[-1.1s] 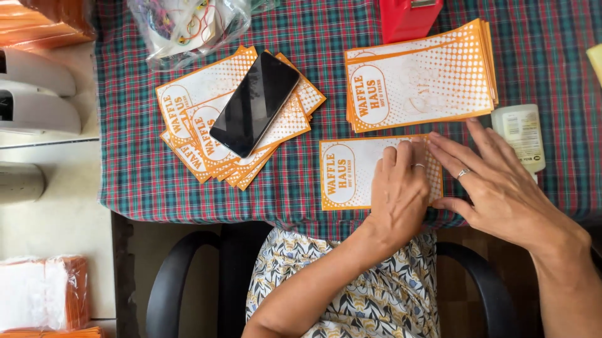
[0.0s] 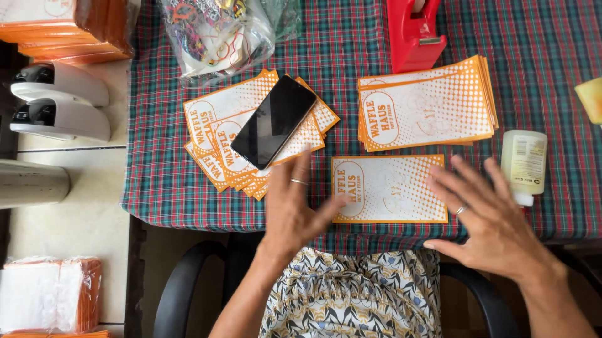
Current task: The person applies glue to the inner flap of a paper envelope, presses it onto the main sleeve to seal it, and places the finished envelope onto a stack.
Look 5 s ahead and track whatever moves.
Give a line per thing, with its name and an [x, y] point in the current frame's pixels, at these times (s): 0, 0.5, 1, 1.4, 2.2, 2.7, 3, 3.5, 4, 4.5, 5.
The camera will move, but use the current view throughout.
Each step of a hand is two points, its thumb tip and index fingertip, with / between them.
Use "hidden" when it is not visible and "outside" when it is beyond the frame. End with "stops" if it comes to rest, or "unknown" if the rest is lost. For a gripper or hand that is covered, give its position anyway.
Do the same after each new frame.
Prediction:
orange and white Waffle Haus envelope: [389, 189] [347, 206] [277, 128] [271, 135] stops
black smartphone: [274, 122] [275, 117] [250, 107] [273, 122] stops
orange and white Waffle Haus envelope: [425, 104] [425, 104] [425, 104] [424, 147] [391, 194] [402, 194] [392, 193] [384, 182] [384, 171] [385, 167] [382, 162]
glue bottle with red nozzle: [524, 166] [524, 166] [524, 166] [524, 166] [524, 166] [524, 166] [524, 166] [511, 172] [512, 166] [496, 167] [502, 194]
left hand: [348, 198]/[308, 150] [277, 147]/[237, 103] [256, 136]/[208, 103] [300, 155]/[264, 119] [387, 199]/[385, 188] [407, 215]/[403, 183] [409, 203]/[426, 191] [420, 193]/[421, 161] [426, 199]/[422, 157] [424, 209]/[422, 155] [425, 210]/[420, 156]
right hand: [428, 249]/[428, 179] [402, 200]/[386, 190] [314, 115]/[324, 79] [381, 192]/[417, 149] [480, 214]/[458, 203] [457, 210]/[434, 215] [502, 193]/[483, 172] [519, 187]/[536, 162] [503, 178]/[528, 159] [487, 174]/[513, 165] [496, 204]/[516, 190]

